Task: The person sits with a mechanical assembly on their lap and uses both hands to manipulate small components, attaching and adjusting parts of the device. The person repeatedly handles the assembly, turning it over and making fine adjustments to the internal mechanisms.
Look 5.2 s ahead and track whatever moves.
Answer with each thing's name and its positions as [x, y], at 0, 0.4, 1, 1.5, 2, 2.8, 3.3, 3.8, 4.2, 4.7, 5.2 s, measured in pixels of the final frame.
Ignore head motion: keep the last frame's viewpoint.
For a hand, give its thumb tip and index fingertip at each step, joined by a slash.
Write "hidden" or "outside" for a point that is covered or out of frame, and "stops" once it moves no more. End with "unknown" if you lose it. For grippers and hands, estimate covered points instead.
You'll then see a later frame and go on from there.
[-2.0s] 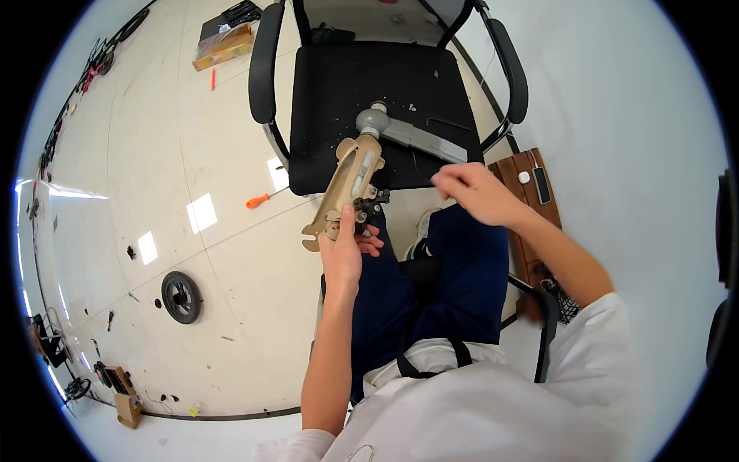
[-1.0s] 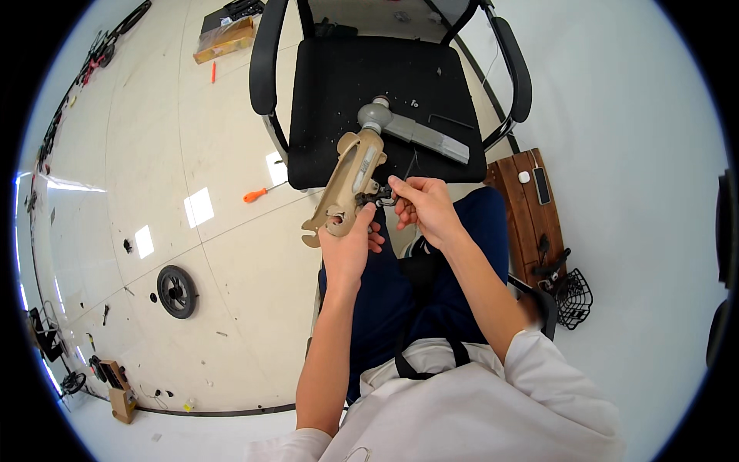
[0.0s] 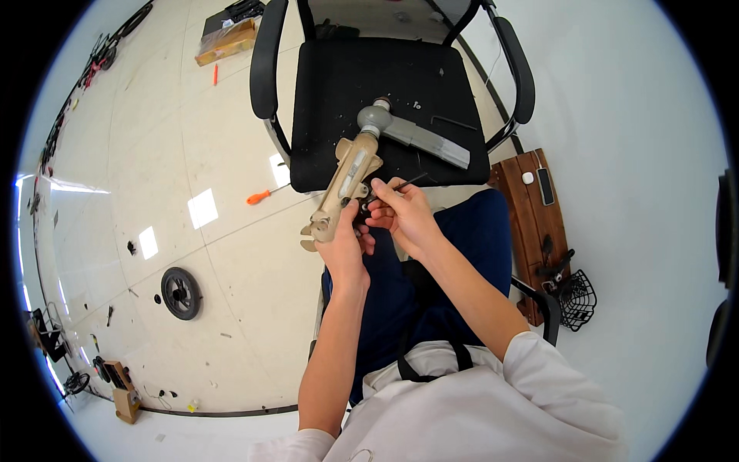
long black hex key: [403, 185] [402, 193] [391, 194] [382, 205] [380, 187] [383, 187] [385, 186] [382, 191] [378, 195] [368, 156] [373, 177]
left hand: [354, 202]/[355, 206] [362, 200]/[357, 205] [355, 197]/[354, 205] [332, 197]/[350, 206] [323, 191]/[349, 209] [330, 191]/[351, 205] [305, 184]/[332, 199] [308, 194]/[328, 196] [308, 182]/[337, 197] stops
right hand: [378, 181]/[381, 195] [384, 185]/[384, 195] [387, 204]/[398, 195] [376, 210]/[390, 214] [380, 180]/[391, 199] [316, 169]/[317, 161] [404, 199]/[394, 187] [297, 234]/[292, 224] [393, 218]/[384, 195] [374, 142]/[372, 132] [381, 222]/[377, 212]

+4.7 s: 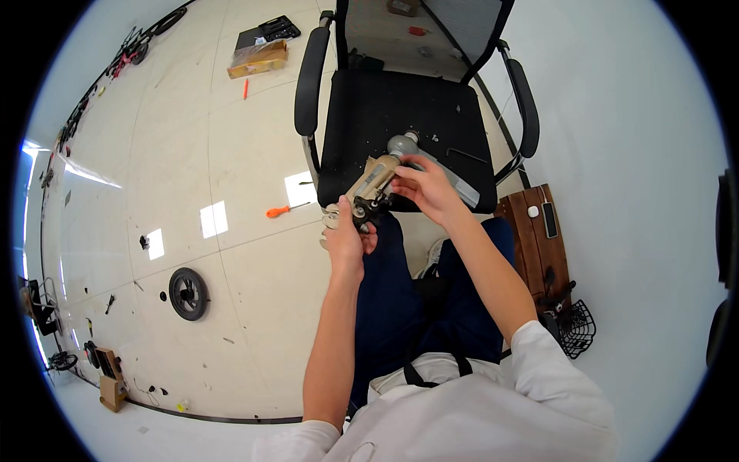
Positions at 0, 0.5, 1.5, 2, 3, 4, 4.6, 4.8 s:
long black hex key: [393, 179] [397, 196] [412, 215] [390, 185] [404, 193] [365, 174] [353, 189] [371, 180]
right hand: [399, 167]/[397, 159] [401, 236]/[398, 227] [408, 179]/[394, 191] [399, 198]/[402, 196] [416, 189]/[421, 193] [377, 170]/[369, 189] [403, 175]/[400, 196] [391, 182]/[379, 190]

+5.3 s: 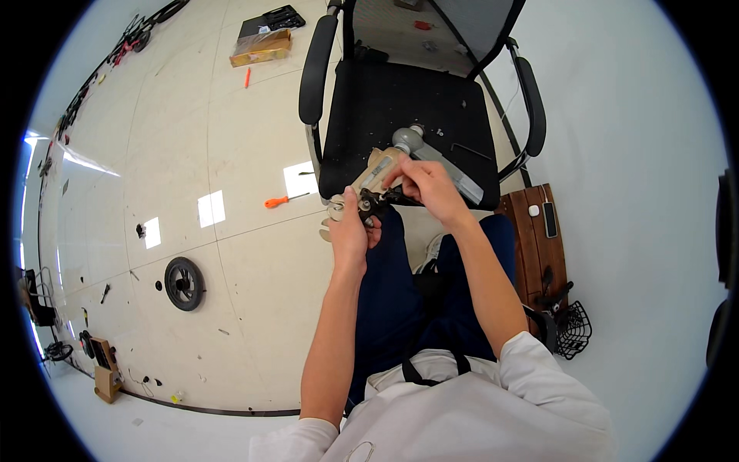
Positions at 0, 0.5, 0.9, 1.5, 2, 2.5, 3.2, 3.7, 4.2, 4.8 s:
long black hex key: [402, 193] [400, 184] [380, 168] [396, 182] [392, 168] [400, 188] [372, 176] [412, 198] [366, 184] [383, 166]
right hand: [402, 157]/[386, 183] [406, 184]/[404, 195] [397, 175]/[383, 188] [402, 164]/[392, 191] [397, 172]/[394, 198] [397, 193]/[394, 186] [443, 276]/[416, 248] [436, 210]/[434, 198] [456, 222]/[447, 205] [408, 190]/[392, 163]

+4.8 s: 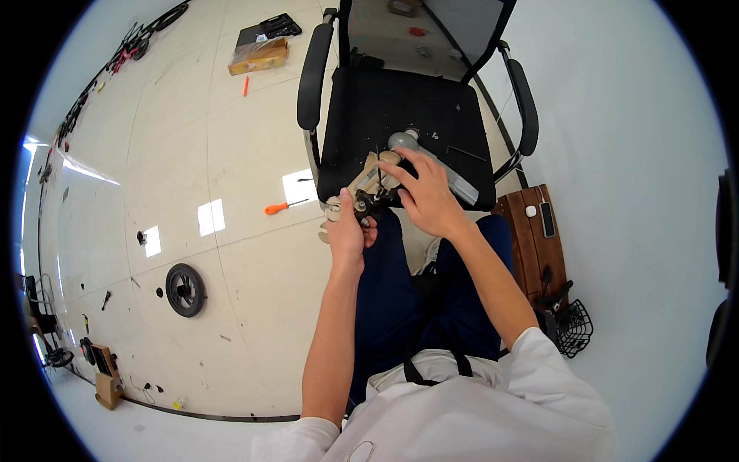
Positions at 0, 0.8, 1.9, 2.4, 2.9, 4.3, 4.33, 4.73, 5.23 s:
long black hex key: [379, 169] [409, 207] [380, 170] [406, 201] [377, 179] [405, 190] [406, 192] [407, 197] [389, 171]
right hand: [404, 191]/[387, 165] [429, 225]/[425, 221] [395, 179]/[373, 162] [426, 211]/[428, 211] [390, 336]/[380, 331] [422, 195]/[419, 187] [427, 199]/[427, 192] [427, 204]/[428, 206] [398, 324]/[395, 320]

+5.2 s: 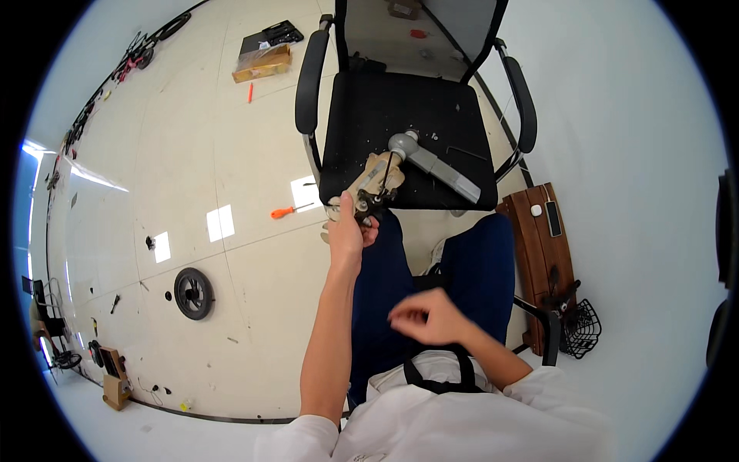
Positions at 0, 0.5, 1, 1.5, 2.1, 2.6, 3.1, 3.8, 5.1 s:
long black hex key: [387, 172] [377, 170] [388, 187] [400, 192] [410, 196] [394, 181] [384, 177] [369, 171] [351, 192]
left hand: [342, 186]/[369, 207] [338, 192]/[361, 205] [338, 192]/[362, 205] [342, 193]/[367, 209] [340, 192]/[362, 208] [340, 192]/[359, 204] [353, 197]/[366, 210] [345, 193]/[361, 210] [335, 195]/[350, 210]
right hand: [397, 323]/[394, 319] [401, 189]/[406, 180] [386, 192]/[400, 187] [414, 186]/[422, 182] [434, 203]/[441, 203] [416, 181]/[422, 164] [333, 183]/[328, 175] [439, 224]/[442, 212] [482, 210]/[479, 211]

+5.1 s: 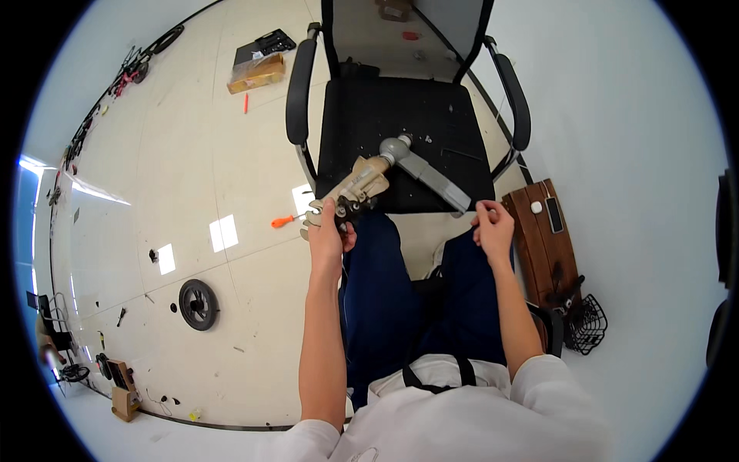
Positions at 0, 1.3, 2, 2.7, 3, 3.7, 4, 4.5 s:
long black hex key: [345, 193] [376, 220] [361, 180] [389, 192] [375, 223] [352, 197] [351, 196] [379, 173]
right hand: [479, 204]/[477, 205] [398, 247]/[395, 241] [443, 210]/[438, 209] [406, 194]/[398, 188] [390, 263]/[387, 248] [463, 227]/[461, 225] [419, 215]/[414, 205] [388, 153]/[382, 163]

